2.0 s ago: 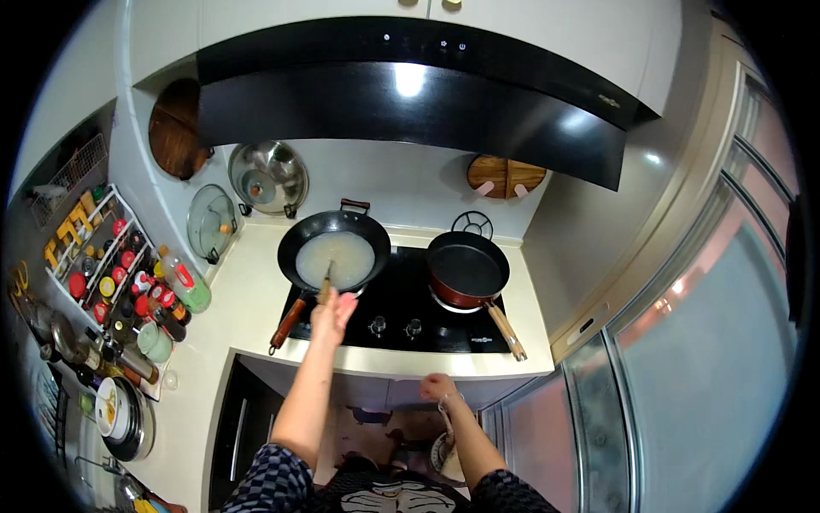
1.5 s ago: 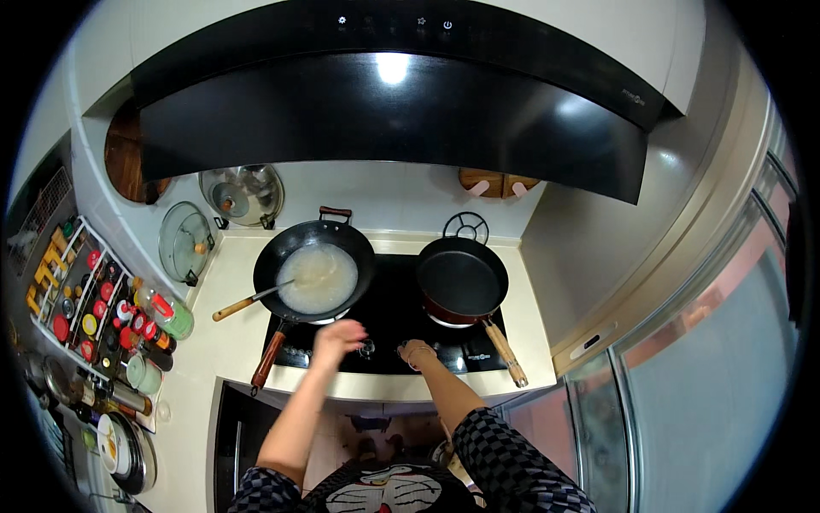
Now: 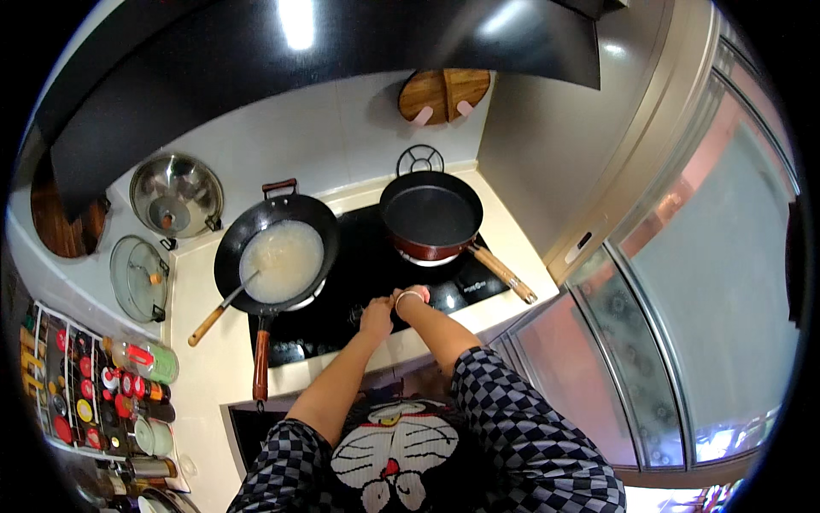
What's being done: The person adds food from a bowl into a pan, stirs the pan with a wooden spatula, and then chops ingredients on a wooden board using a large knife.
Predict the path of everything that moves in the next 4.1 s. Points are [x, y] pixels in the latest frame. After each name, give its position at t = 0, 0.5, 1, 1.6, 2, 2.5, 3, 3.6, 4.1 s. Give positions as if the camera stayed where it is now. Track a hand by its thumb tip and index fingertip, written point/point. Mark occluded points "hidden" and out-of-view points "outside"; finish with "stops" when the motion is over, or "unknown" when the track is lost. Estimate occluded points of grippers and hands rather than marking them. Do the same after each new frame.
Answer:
black stove knob: [411, 296] [415, 294] [416, 293] [416, 293] [416, 293] [415, 297] [396, 307] hidden hidden
left hand: [386, 316]/[393, 298] [388, 310]/[390, 302] [390, 309]/[393, 302] [389, 312]/[393, 304] [391, 308]/[393, 304] [388, 314]/[397, 292] [355, 375]/[348, 361] outside outside
right hand: [408, 319]/[401, 301] [409, 315]/[405, 301] [411, 315]/[406, 300] [412, 315]/[406, 299] [412, 316]/[405, 301] [408, 313]/[406, 295] [363, 365]/[365, 360] outside outside

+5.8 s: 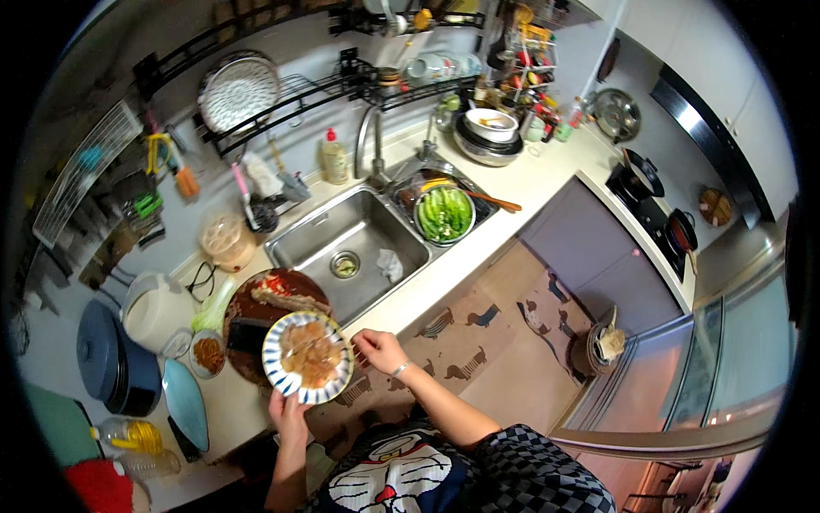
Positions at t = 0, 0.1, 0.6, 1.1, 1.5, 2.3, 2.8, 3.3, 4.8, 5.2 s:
white bowl with blue striped rim: [307, 358] [366, 316] [485, 229] [482, 203] [487, 206] [515, 204] [618, 233] [658, 240] [687, 219] [689, 218]
wooden spatula: [480, 196] [480, 196] [480, 196] [477, 199] [484, 183] [553, 184] [647, 247] [675, 254] [708, 215] [709, 206]
pile of meat slices: [310, 354] [369, 312] [487, 227] [484, 203] [489, 206] [516, 204] [618, 235] [658, 243] [687, 219] [688, 219]
left hand: [297, 389]/[293, 374] [343, 346]/[342, 332] [464, 255]/[462, 245] [467, 228]/[462, 221] [470, 229]/[465, 221] [492, 223]/[492, 215] [595, 240]/[596, 237] [637, 244]/[637, 243] [678, 222]/[675, 220] [681, 223]/[676, 219]
right hand: [361, 337]/[359, 339] [410, 305]/[400, 312] [506, 235]/[497, 241] [497, 217]/[497, 212] [509, 188]/[506, 186] [577, 224]/[576, 224] [642, 295]/[645, 292] [668, 297]/[671, 296] [717, 241]/[717, 241] [713, 227]/[714, 227]

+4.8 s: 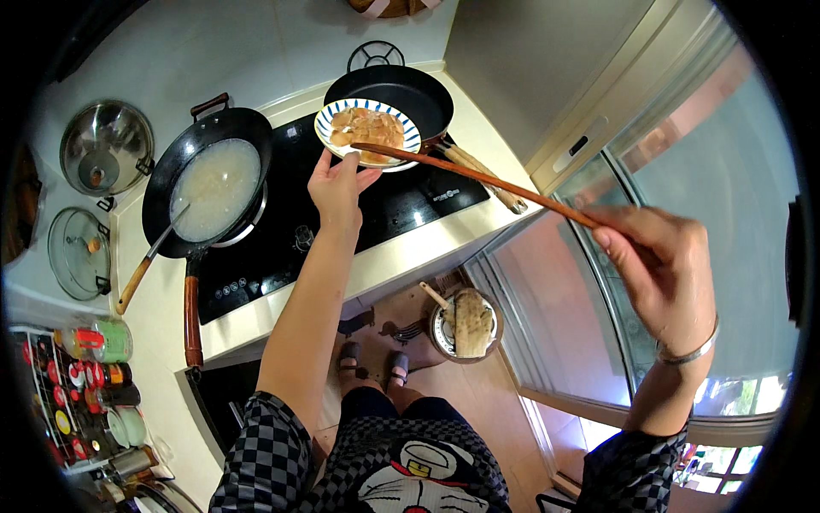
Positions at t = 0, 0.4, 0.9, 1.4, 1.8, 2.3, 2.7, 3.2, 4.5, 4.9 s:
white bowl with blue striped rim: [368, 135] [371, 120] [366, 129] [368, 125] [365, 119] [359, 102] [349, 92] [350, 98] [335, 142] [322, 124]
wooden spatula: [474, 174] [451, 151] [443, 174] [452, 153] [422, 139] [427, 109] [415, 92] [436, 101] [416, 115] [413, 112]
pile of meat slices: [366, 131] [369, 117] [365, 129] [368, 123] [375, 111] [394, 100] [402, 111] [405, 111] [387, 111] [386, 111]
left hand: [354, 154]/[343, 143] [364, 139]/[344, 133] [358, 147]/[338, 145] [363, 145]/[339, 136] [357, 130]/[337, 123] [354, 101]/[334, 96] [339, 101]/[320, 88] [337, 99]/[319, 87] [315, 164]/[307, 157] [301, 148]/[290, 137]
right hand: [604, 235]/[602, 215] [552, 186]/[549, 173] [544, 215]/[541, 194] [545, 171]/[545, 161] [485, 181]/[498, 188] [476, 128]/[478, 131] [482, 114]/[480, 115] [487, 131]/[485, 132] [455, 149]/[453, 138] [442, 142]/[443, 130]

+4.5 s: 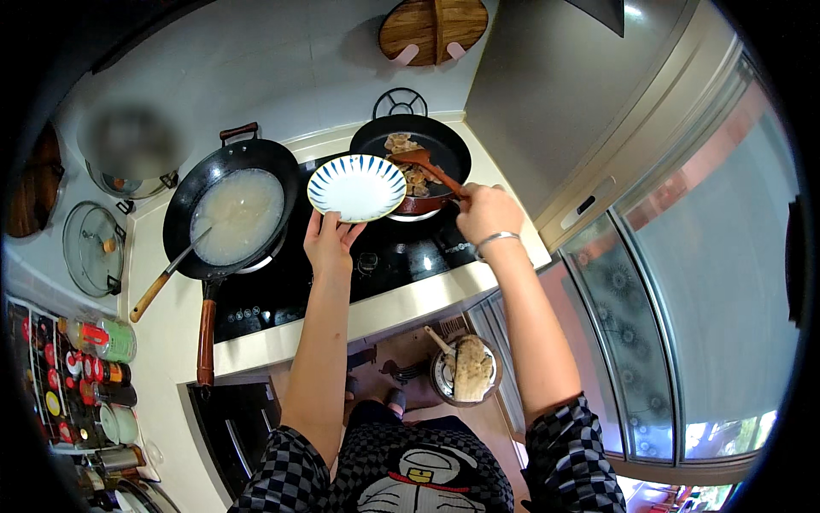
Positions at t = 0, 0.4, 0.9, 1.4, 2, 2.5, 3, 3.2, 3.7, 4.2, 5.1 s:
white bowl with blue striped rim: [356, 189] [346, 171] [342, 179] [348, 179] [348, 180] [348, 185] [338, 185] [343, 185] [342, 189] stops
wooden spatula: [436, 172] [433, 168] [449, 189] [461, 190] [466, 174] [454, 179] [428, 161] [427, 153] [443, 170] [455, 178] [457, 195]
left hand: [336, 209]/[328, 199] [325, 192]/[315, 179] [323, 200]/[314, 187] [328, 199]/[318, 187] [328, 201]/[319, 189] [329, 204]/[318, 193] [319, 208]/[310, 194] [324, 210]/[313, 195] [325, 212]/[314, 200] stops
right hand: [469, 207]/[467, 195] [457, 199]/[459, 186] [485, 219]/[482, 208] [497, 218]/[495, 209] [507, 205]/[502, 196] [483, 204]/[482, 198] [451, 194]/[452, 187] [448, 187]/[450, 177] [470, 207]/[470, 195] [485, 217]/[485, 204] [488, 232]/[491, 222]

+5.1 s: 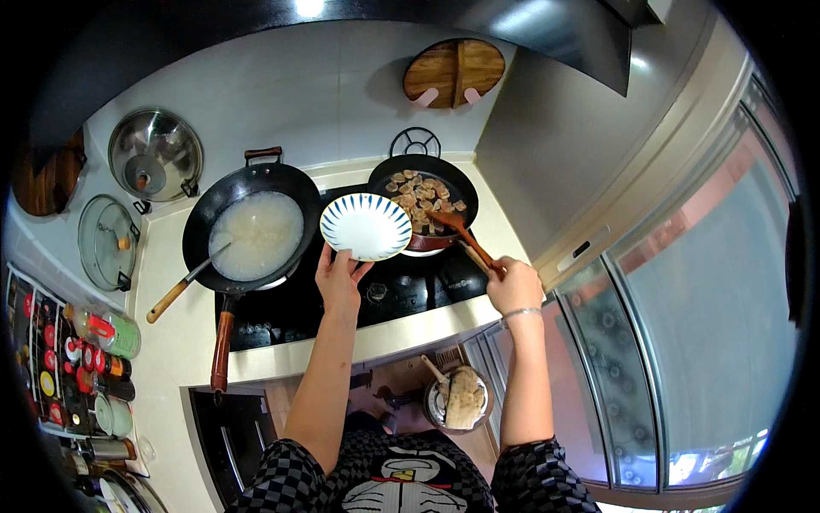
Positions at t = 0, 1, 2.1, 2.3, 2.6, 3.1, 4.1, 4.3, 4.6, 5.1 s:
wooden spatula: [469, 239] [465, 210] [459, 206] [464, 211] [464, 210] [470, 223] [434, 208] [435, 191] [459, 222] [465, 220]
left hand: [348, 247]/[338, 235] [344, 258]/[333, 242] [354, 252]/[342, 237] [353, 248]/[343, 234] [354, 248]/[344, 234] [340, 252]/[330, 239] [334, 259]/[325, 245] [338, 255]/[329, 242] [336, 256]/[326, 242] [358, 252]/[349, 238]
right hand: [494, 273]/[497, 265] [483, 240]/[486, 233] [481, 227]/[482, 225] [492, 233]/[491, 228] [489, 233]/[490, 228] [497, 247]/[496, 241] [459, 232]/[464, 225] [456, 216]/[458, 210] [486, 246]/[485, 240] [497, 268]/[499, 255]

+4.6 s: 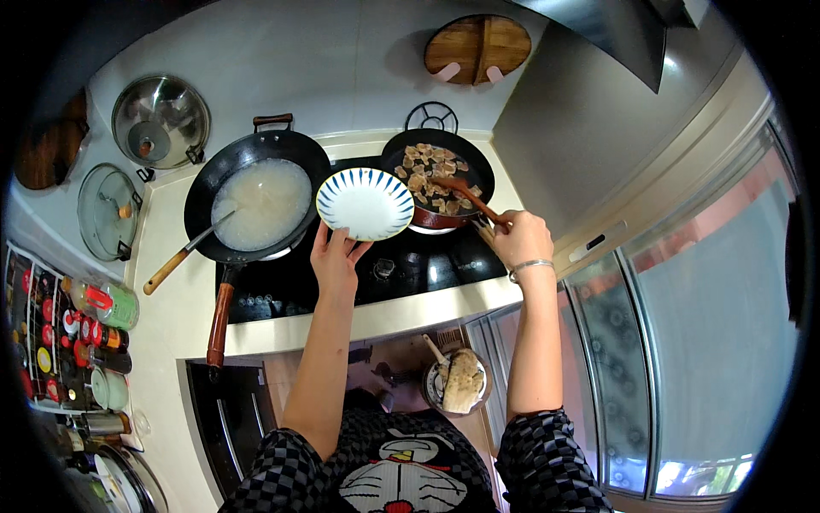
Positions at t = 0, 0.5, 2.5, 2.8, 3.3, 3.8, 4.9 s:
white bowl with blue striped rim: [365, 204] [387, 200] [395, 116] [399, 119] [381, 156] [342, 168] [391, 144]
wooden spatula: [475, 201] [483, 199] [393, 144] [396, 148] [376, 180] [338, 192] [387, 165]
round light wooden lid: [477, 50] [477, 50] [482, 42] [501, 25] [469, 105] [448, 167] [443, 170]
left hand: [345, 229]/[335, 213] [367, 225]/[359, 210] [396, 117]/[394, 117] [395, 122]/[391, 121] [378, 165]/[366, 159] [340, 183]/[327, 179] [391, 153]/[378, 151]
right hand: [503, 229]/[501, 222] [513, 253]/[516, 239] [496, 43]/[503, 47] [510, 31]/[515, 32] [482, 98]/[486, 90] [448, 165]/[437, 152] [437, 157]/[444, 165]

